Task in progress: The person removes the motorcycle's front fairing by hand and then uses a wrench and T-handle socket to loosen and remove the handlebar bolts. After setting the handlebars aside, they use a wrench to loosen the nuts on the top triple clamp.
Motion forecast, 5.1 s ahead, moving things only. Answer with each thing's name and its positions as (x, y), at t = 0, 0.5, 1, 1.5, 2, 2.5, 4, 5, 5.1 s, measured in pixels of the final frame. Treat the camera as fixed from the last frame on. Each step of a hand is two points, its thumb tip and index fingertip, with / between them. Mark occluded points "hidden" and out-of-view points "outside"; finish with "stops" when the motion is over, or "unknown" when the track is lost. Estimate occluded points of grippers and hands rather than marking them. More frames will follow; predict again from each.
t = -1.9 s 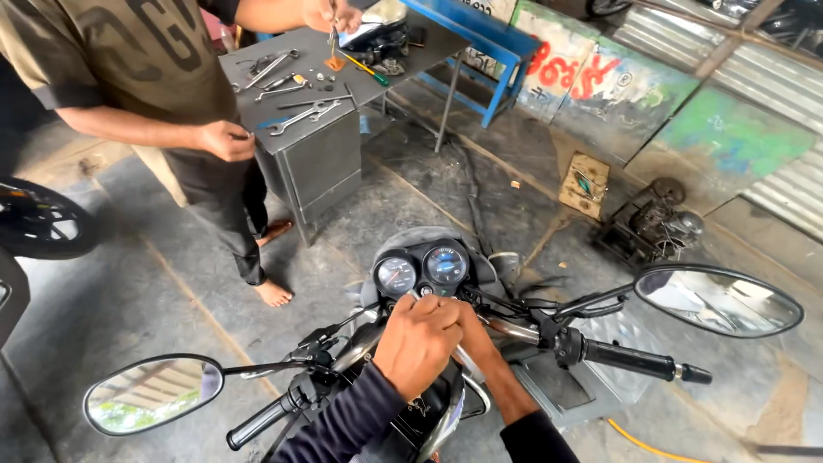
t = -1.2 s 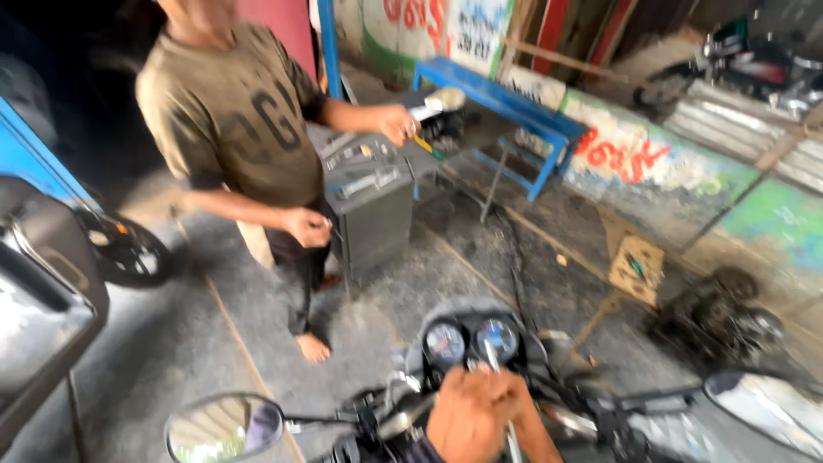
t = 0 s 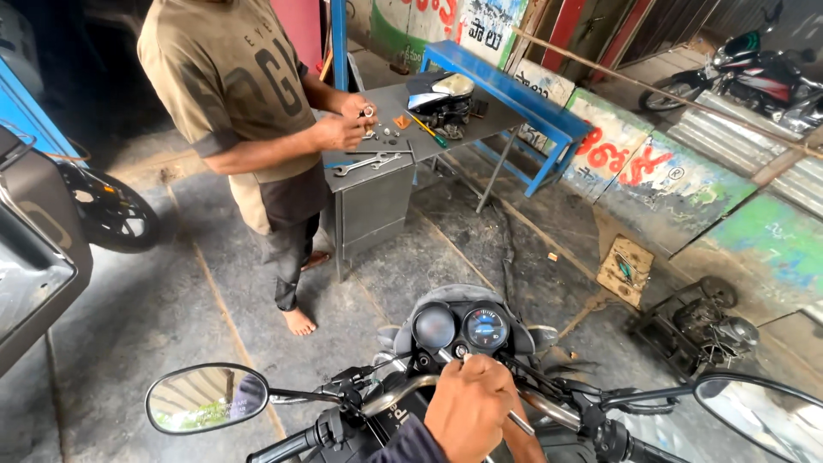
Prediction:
metal T-handle socket wrench: (486, 392) (475, 344) (476, 376) (475, 376) (463, 387) (478, 383) (580, 348) (567, 347) (574, 375)
chrome motorcycle handlebar with mirrors: (460, 383) (460, 383) (460, 383) (460, 383) (460, 383) (429, 375) (452, 354) (482, 357) (482, 357)
left hand: (500, 404)/(504, 389) (484, 379)/(486, 371) (482, 398)/(490, 390) (470, 378)/(460, 368) (461, 392)/(467, 369) (344, 429)/(315, 407) (367, 417)/(356, 410) (371, 424)/(358, 417) (372, 422)/(358, 417)

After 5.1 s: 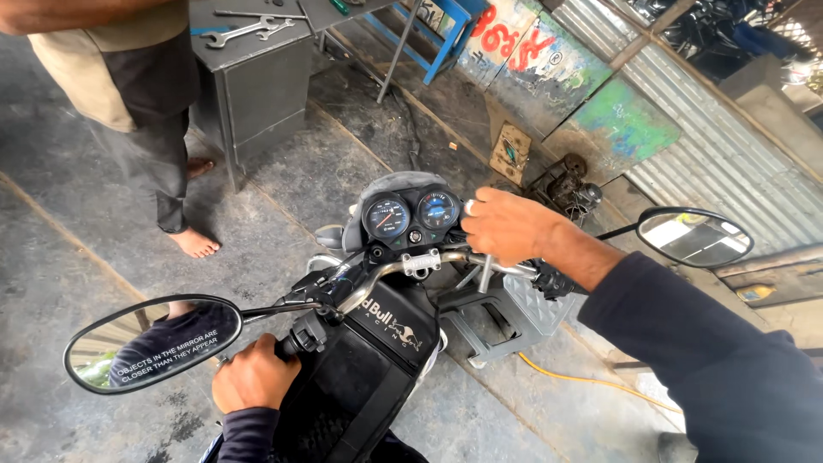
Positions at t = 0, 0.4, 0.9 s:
metal T-handle socket wrench: (489, 261) (479, 256) (472, 252)
left hand: (290, 355)/(272, 354) (288, 357)/(267, 355) (293, 347)/(272, 328)
right hand: (488, 255)/(493, 245) (465, 238)/(476, 241) (469, 239)/(479, 236)

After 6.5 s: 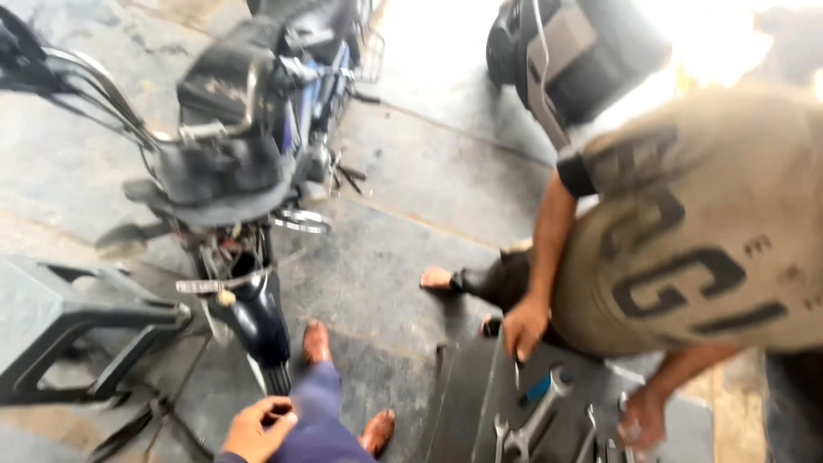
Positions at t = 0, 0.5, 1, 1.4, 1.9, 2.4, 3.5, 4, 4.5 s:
small metal bolt: hidden hidden hidden (278, 194) (217, 193) hidden hidden hidden hidden
left hand: (295, 417)/(296, 404) (317, 331)/(333, 344) (192, 275)/(197, 291) (50, 231)/(62, 236) (111, 253)/(120, 258) (106, 220)/(108, 231) (192, 268)/(191, 278) unknown

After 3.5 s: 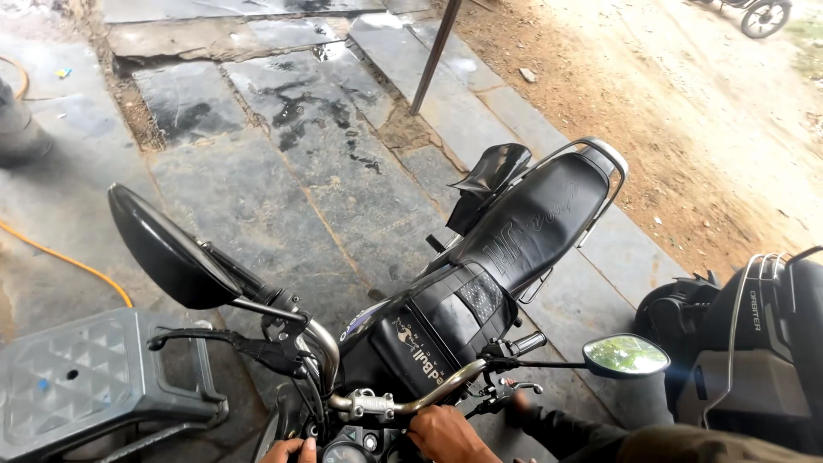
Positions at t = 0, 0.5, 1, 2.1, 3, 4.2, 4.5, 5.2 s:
right hand: (410, 435)/(415, 432) (413, 437)/(414, 425) (418, 434)/(417, 426) (426, 432)/(422, 420) (425, 433)/(415, 423) (414, 443)/(422, 440) stops

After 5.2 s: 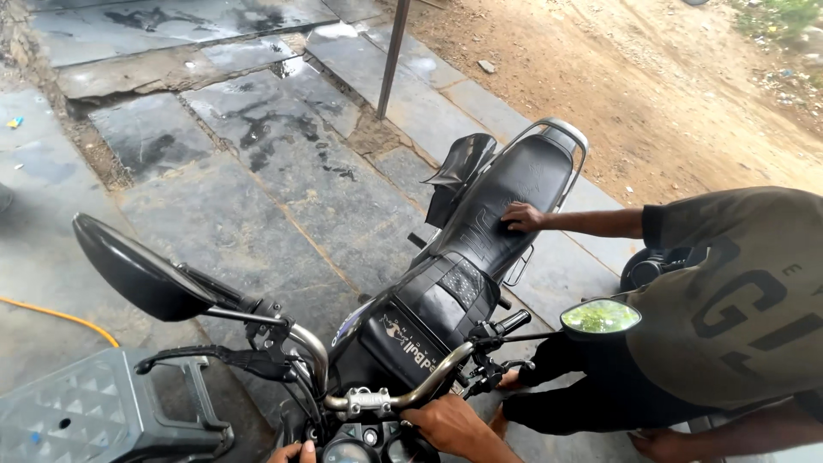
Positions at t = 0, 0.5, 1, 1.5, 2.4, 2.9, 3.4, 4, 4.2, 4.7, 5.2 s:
left hand: (309, 434)/(302, 443) (312, 432)/(304, 441) (317, 433)/(312, 441) (314, 435)/(309, 443) (270, 437)/(268, 434) outside (292, 453)/(292, 425) outside/(313, 432) (312, 462)/(290, 421) (321, 462)/(322, 424) (316, 460)/(327, 424)
right hand: (412, 425)/(416, 417) (414, 425)/(422, 422) (414, 425)/(422, 418) (417, 427)/(421, 421) (418, 426)/(422, 419) (419, 423)/(424, 416) (393, 425)/(395, 416) (350, 444)/(351, 427) (347, 434)/(352, 422) (341, 439)/(344, 428) (342, 438)/(342, 427)

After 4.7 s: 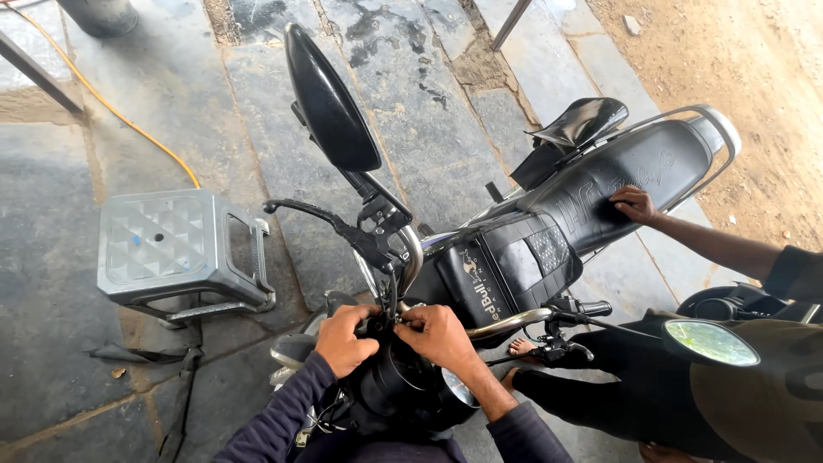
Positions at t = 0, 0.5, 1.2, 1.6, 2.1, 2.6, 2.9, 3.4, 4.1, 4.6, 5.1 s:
left hand: (372, 341)/(378, 311) (366, 338)/(381, 312) (361, 337)/(380, 307) (363, 335)/(381, 311) (363, 333)/(382, 314) (367, 330)/(382, 313) (368, 329)/(383, 313) stops

